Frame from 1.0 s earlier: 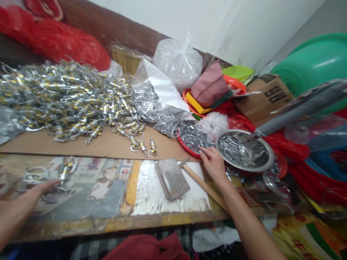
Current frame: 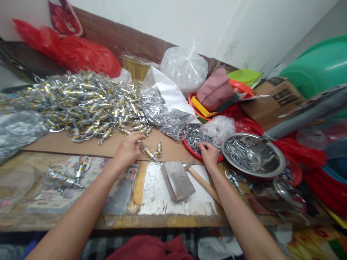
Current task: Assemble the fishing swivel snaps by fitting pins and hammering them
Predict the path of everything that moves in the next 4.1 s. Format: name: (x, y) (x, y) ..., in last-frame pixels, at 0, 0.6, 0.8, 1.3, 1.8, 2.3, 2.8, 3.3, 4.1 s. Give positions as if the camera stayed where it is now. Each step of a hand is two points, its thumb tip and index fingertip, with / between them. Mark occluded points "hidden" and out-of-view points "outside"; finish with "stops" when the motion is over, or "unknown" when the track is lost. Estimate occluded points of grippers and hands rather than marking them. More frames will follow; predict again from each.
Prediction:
silver and gold swivel snap: (139, 143) (134, 142) (131, 144) (171, 186) (167, 189) (168, 189) (172, 188) (174, 191) (175, 192)
left hand: (141, 143)/(146, 139) (138, 145)/(135, 142) (136, 144)/(133, 140) (173, 189)/(170, 164) (171, 190)/(175, 168) (171, 189)/(174, 168) (171, 190)/(174, 187) (173, 190)/(174, 191) (174, 188)/(166, 167)
right hand: (199, 143)/(198, 145) (205, 144)/(205, 142) (209, 150)/(208, 150) (181, 183)/(175, 186) (175, 189)/(170, 195) (178, 184)/(171, 187) (177, 191)/(175, 187) (189, 197)/(179, 191) (189, 178)/(185, 177)

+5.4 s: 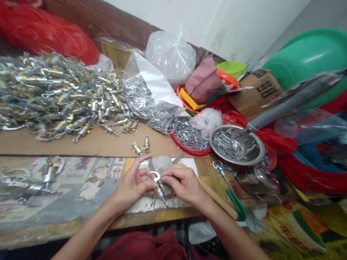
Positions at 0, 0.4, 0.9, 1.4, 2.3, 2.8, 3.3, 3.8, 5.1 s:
wooden-handled hammer: (207, 190) (207, 190) (207, 190) (207, 190) (199, 182) (200, 197) (199, 181) stops
silver and gold swivel snap: (159, 188) (157, 187) (155, 181) (157, 180) (158, 188) (159, 189) (161, 189) stops
left hand: (158, 183)/(152, 157) (157, 183)/(151, 157) (156, 183)/(153, 158) (157, 183)/(159, 168) (158, 184)/(155, 162) (159, 183)/(152, 157) (156, 182)/(157, 183) (158, 186)/(162, 184) (155, 187)/(159, 187)
right hand: (162, 177)/(159, 182) (166, 183)/(159, 187) (156, 192)/(156, 193) (158, 192)/(157, 191) (194, 180)/(193, 175) (194, 202)/(181, 181) (190, 156)/(186, 155) (189, 143)/(189, 141) (172, 195)/(165, 193)

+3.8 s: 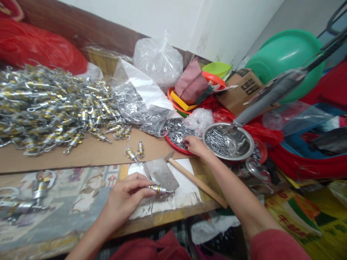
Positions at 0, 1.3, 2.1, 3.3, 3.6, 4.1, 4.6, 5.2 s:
left hand: (154, 190)/(157, 188) (150, 192)/(153, 191) (152, 186)/(145, 166) (152, 183)/(148, 161) stops
right hand: (183, 144)/(183, 142) (166, 197)/(159, 196) (176, 161)/(172, 159) (163, 183)/(157, 182) (166, 184)/(161, 183) (159, 185)/(150, 183) (186, 175)/(183, 163) (154, 176)/(151, 158)

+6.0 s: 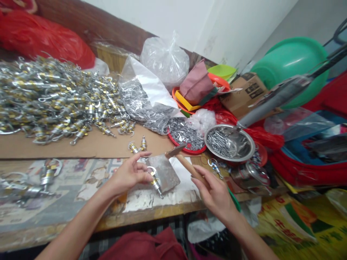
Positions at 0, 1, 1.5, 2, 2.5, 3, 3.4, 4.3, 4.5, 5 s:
silver and gold swivel snap: (155, 183) (155, 185) (131, 198) (156, 187) (165, 180) (164, 181) (162, 181) stops
left hand: (153, 178)/(150, 155) (152, 178)/(151, 176) (129, 187)/(127, 188) (152, 180)/(154, 180) (162, 176)/(166, 179) (162, 181)/(164, 165) (162, 182)/(167, 184) (168, 187)/(161, 168) (168, 183)/(159, 165) (164, 183)/(152, 168)
right hand: (195, 180)/(190, 168) (189, 168)/(185, 163) (157, 191)/(155, 169) (173, 172)/(168, 159) (187, 141)/(182, 140) (171, 177)/(163, 181) (169, 184)/(168, 176) (173, 178)/(168, 174) (190, 146)/(184, 139) (181, 153)/(178, 153)

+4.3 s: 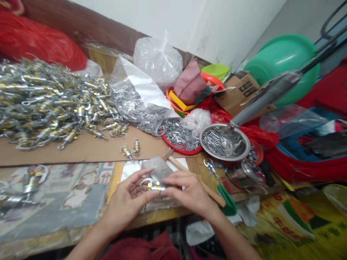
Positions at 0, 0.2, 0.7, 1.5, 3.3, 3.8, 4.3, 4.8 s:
wooden-handled hammer: (194, 180) (194, 180) (194, 180) (194, 180) (187, 177) (199, 186) stops
silver and gold swivel snap: (154, 186) (154, 185) (155, 185) (154, 183) hidden (30, 216) stops
silver and gold swivel snap: (127, 152) (127, 152) (127, 152) (127, 152) (127, 152) (122, 156) (116, 166) (151, 178)
left hand: (159, 191)/(153, 171) (159, 186)/(151, 168) (155, 187)/(143, 171) (156, 186)/(144, 172) unknown
right hand: (165, 181)/(161, 177) (184, 146)/(179, 139) (175, 154)/(172, 154) (166, 187)/(149, 179) (187, 167)/(184, 162) (175, 140)/(174, 139) (177, 142)/(175, 142) (172, 152)/(174, 148)

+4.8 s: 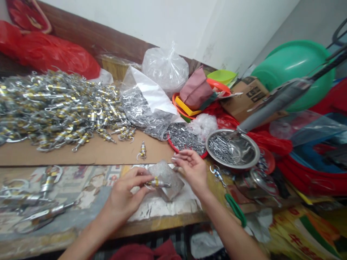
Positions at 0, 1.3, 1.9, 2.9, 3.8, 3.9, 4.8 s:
wooden-handled hammer: (194, 185) (194, 185) (194, 185) (194, 185) (194, 185) (194, 185) (210, 199)
silver and gold swivel snap: (157, 183) (162, 194) (162, 195) (161, 192) (159, 193) (161, 195) (161, 195)
left hand: (149, 185)/(154, 179) (157, 195)/(167, 193) (163, 201)/(155, 174) (162, 189)/(152, 167) stops
right hand: (177, 158)/(179, 153) (168, 203)/(162, 197) (169, 199)/(165, 198) (171, 177)/(168, 179) (173, 198)/(161, 187) (183, 187)/(174, 177) (208, 204)/(199, 184)

